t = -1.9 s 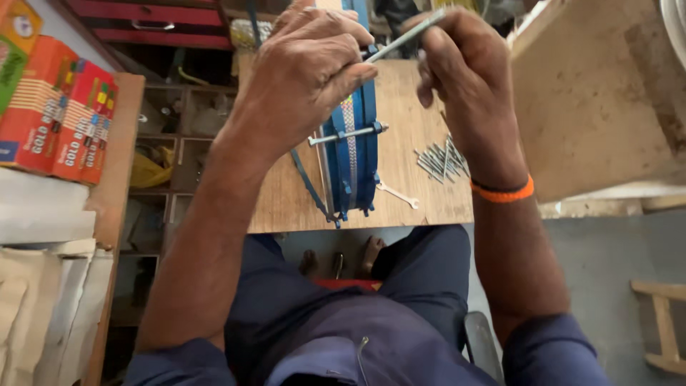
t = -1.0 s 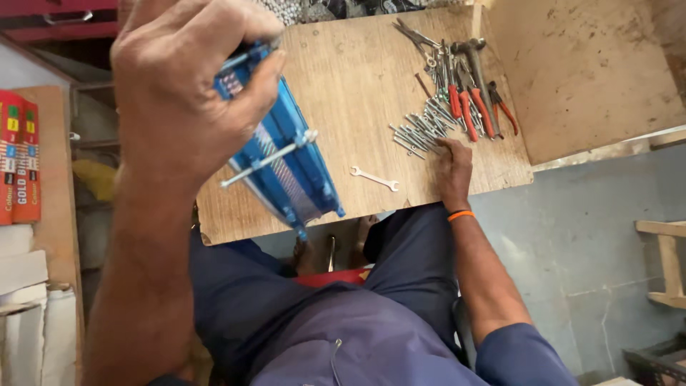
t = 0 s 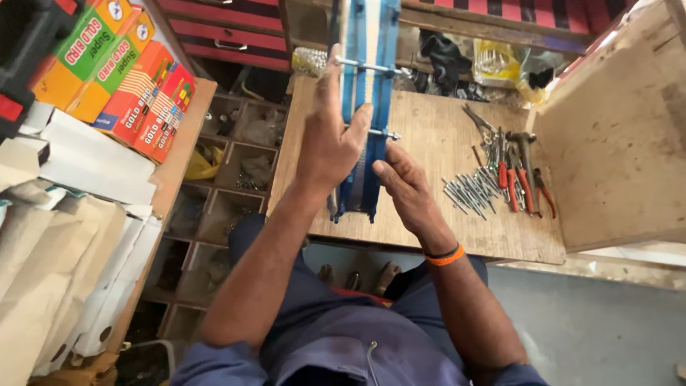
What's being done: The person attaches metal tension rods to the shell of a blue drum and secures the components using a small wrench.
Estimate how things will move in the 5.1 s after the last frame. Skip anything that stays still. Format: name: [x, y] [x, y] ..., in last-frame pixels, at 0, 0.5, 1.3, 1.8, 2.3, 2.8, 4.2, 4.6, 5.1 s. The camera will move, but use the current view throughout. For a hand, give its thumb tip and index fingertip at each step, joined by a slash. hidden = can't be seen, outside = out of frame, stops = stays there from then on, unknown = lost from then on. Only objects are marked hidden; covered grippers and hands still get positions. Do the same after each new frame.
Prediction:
blue drum: [364, 107] [394, 98] [390, 99] [389, 98] [390, 97] [394, 96] [370, 129] [362, 130] [363, 132]
metal tension rod: [370, 66] [403, 83] [400, 82] [400, 80] [402, 79] [401, 78] [404, 67] [399, 68] [394, 69]
small metal nut: [404, 72] [404, 72] [430, 97] [430, 93] [434, 93] hidden hidden hidden hidden
left hand: [363, 107]/[331, 54] [381, 94]/[368, 48] [380, 92]/[367, 47] [378, 91]/[363, 47] [380, 92]/[365, 48] [381, 90]/[366, 44] [364, 81]/[352, 51] [354, 79]/[339, 49] [354, 79]/[337, 51]
right hand: [374, 164]/[364, 148] [411, 139]/[405, 125] [432, 95]/[438, 91] [435, 95]/[446, 83] [455, 83]/[433, 89] [440, 88]/[431, 96] [482, 222]/[490, 214] [428, 130]/[416, 144] [396, 122]/[392, 126]

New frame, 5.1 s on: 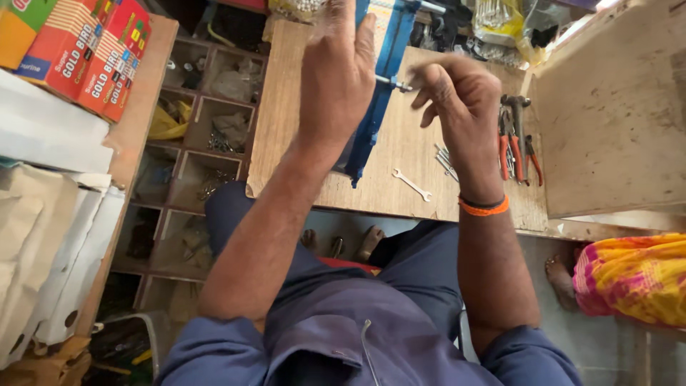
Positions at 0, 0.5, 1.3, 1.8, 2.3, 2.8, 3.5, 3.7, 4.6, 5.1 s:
blue drum: [377, 86] [376, 80] [373, 78] [371, 79] [374, 76] [371, 77] [368, 99] [378, 106] [431, 93] [449, 91]
metal tension rod: [423, 4] [425, 1] outside [420, 0] outside outside hidden hidden [478, 37] [423, 5]
left hand: [372, 16]/outside [374, 13]/outside [374, 11]/outside [372, 12]/outside [375, 10]/outside [372, 9]/outside [370, 20]/[356, 33] [381, 26]/[366, 35] [437, 25]/[442, 15] outside
right hand: [418, 76]/[413, 80] [403, 81]/[410, 77] [396, 86]/[401, 84] [416, 90]/[428, 62] [416, 75]/[408, 78] [413, 72]/[401, 84] [476, 202]/[476, 198] [474, 202]/[476, 195] [468, 80]/[458, 49] [479, 75]/[469, 51]

